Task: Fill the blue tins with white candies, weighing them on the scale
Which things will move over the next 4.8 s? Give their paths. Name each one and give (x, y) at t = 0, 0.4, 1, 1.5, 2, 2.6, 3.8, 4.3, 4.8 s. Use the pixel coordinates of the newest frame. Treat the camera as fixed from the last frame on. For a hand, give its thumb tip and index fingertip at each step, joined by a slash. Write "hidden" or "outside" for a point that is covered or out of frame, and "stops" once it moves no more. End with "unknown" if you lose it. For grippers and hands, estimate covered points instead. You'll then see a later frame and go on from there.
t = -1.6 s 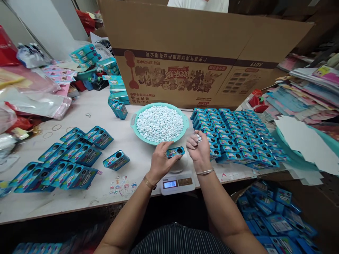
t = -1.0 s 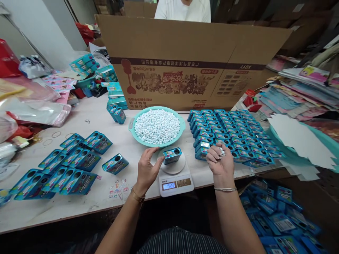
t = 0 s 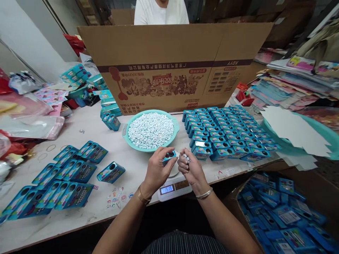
blue tin: (169, 156) (166, 159) (162, 159) (163, 159) (164, 158) (164, 160) (211, 162) (202, 162) (202, 162)
blue tin: (111, 172) (111, 172) (111, 172) (111, 172) (111, 172) (111, 172) (111, 172) (113, 172) (169, 156)
handful of white candies: (186, 158) (181, 151) (176, 152) (177, 151) (180, 147) (182, 147) (254, 179) (221, 168) (197, 158)
left hand: (175, 158)/(176, 150) (161, 153)/(163, 145) (158, 154)/(159, 147) (159, 154)/(161, 147) (160, 155)/(161, 148) (161, 155)/(162, 148) (206, 166)/(206, 148) (114, 171)/(109, 167) (170, 159)/(171, 152)
right hand: (183, 149)/(182, 154) (172, 149)/(171, 156) (169, 152)/(170, 156) (169, 151)/(169, 154) (169, 148)/(167, 150) (172, 147)/(168, 146) (248, 168)/(248, 164) (214, 156)/(218, 158) (193, 148)/(195, 153)

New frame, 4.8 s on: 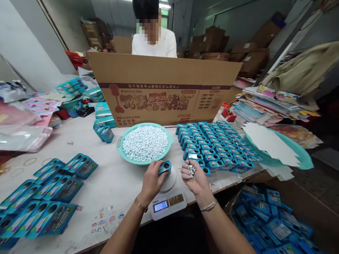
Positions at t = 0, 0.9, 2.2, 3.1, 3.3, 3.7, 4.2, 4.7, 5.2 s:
handful of white candies: (191, 170) (177, 154) (210, 172) (206, 175) (205, 175) (194, 179) (185, 191) (211, 184) (201, 185)
left hand: (166, 171)/(166, 164) (168, 170)/(163, 157) (142, 175)/(141, 167) (160, 171)/(166, 168) (160, 171)/(166, 171) (161, 167)/(163, 167) (189, 181)/(193, 177) (151, 174)/(151, 166) (161, 168)/(164, 170)
right hand: (187, 160)/(189, 164) (175, 143)/(176, 149) (211, 160)/(216, 163) (205, 162)/(210, 166) (203, 162)/(208, 166) (191, 165)/(194, 169) (179, 173)/(182, 177) (206, 169)/(211, 172) (197, 169)/(199, 173)

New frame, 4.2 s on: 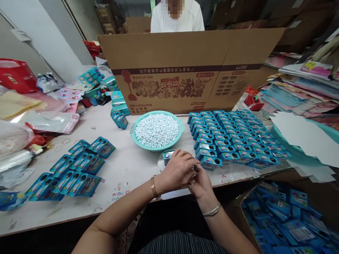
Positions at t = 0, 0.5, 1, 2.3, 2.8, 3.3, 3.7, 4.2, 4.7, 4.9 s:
blue tin: (168, 157) (168, 157) (174, 156) (187, 117) (182, 118) stops
blue tin: (117, 118) (117, 118) (117, 118) (117, 118) (115, 121) (114, 124) (168, 158) (172, 154) stops
blue tin: (122, 122) (122, 122) (122, 122) (122, 122) (123, 122) (118, 133) (164, 167) (141, 167) (123, 169) (123, 169)
handful of white candies: (193, 178) (221, 175) (210, 174) hidden hidden hidden (229, 181) (222, 178) (211, 168) (205, 159)
left hand: (197, 169)/(201, 166) (159, 159)/(159, 151) (170, 155)/(173, 157) (188, 114)/(187, 110) (130, 105)/(125, 101) (119, 134)/(116, 119) (162, 170)/(172, 150) (144, 169)/(148, 154) (148, 165)/(138, 148) (175, 158)/(168, 142)
right hand: (188, 161)/(190, 165) (218, 160)/(223, 163) (207, 159)/(210, 163) unknown

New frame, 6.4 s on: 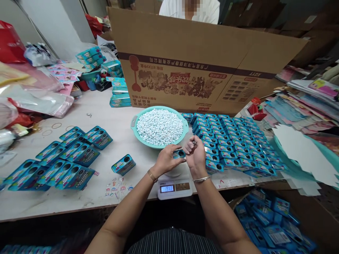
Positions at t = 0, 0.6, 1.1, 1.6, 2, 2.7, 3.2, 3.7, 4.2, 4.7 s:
handful of white candies: (193, 145) (188, 150) (193, 150) (186, 153) (190, 159) (200, 172) hidden hidden hidden hidden
left hand: (184, 160)/(183, 149) (178, 159)/(176, 147) (179, 159)/(176, 147) (182, 160)/(184, 148) (181, 158)/(184, 149) (159, 163)/(155, 152) (137, 180)/(134, 174) (142, 179)/(139, 172) (144, 178)/(141, 171) (143, 178)/(142, 171)
right hand: (193, 136)/(192, 141) (181, 146)/(182, 153) (185, 147)/(187, 154) (181, 153)/(181, 153) (181, 154)/(180, 153) (193, 166)/(193, 170) (179, 165)/(182, 166) (180, 164)/(180, 166) (183, 152)/(182, 153) (180, 150)/(176, 152)

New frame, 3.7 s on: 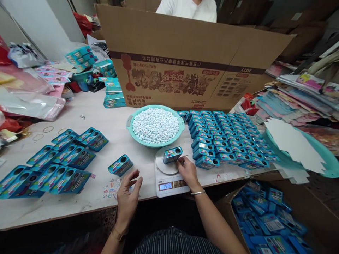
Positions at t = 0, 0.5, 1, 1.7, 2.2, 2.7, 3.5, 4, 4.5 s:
left hand: (140, 178)/(137, 172) (142, 176)/(139, 170) (141, 177)/(140, 170) (160, 165)/(157, 155) (146, 171)/(143, 163) (147, 167)/(144, 159) (175, 157)/(175, 143) (174, 157)/(176, 148) (172, 157)/(175, 148)
right hand: (177, 161)/(178, 163) (179, 149)/(179, 150) (176, 147)/(172, 150) (189, 148)/(186, 151) (209, 143)/(204, 147) (209, 159)/(205, 161) (192, 142)/(189, 143) (200, 152)/(196, 154) (185, 140)/(183, 138)

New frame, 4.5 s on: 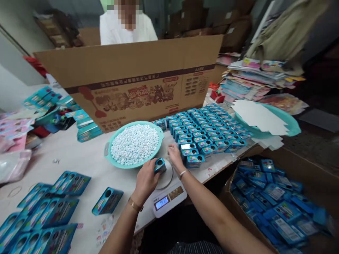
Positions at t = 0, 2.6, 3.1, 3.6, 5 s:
blue tin: (159, 166) (163, 129) stops
left hand: (159, 171)/(159, 160) (151, 122)/(149, 120) unknown

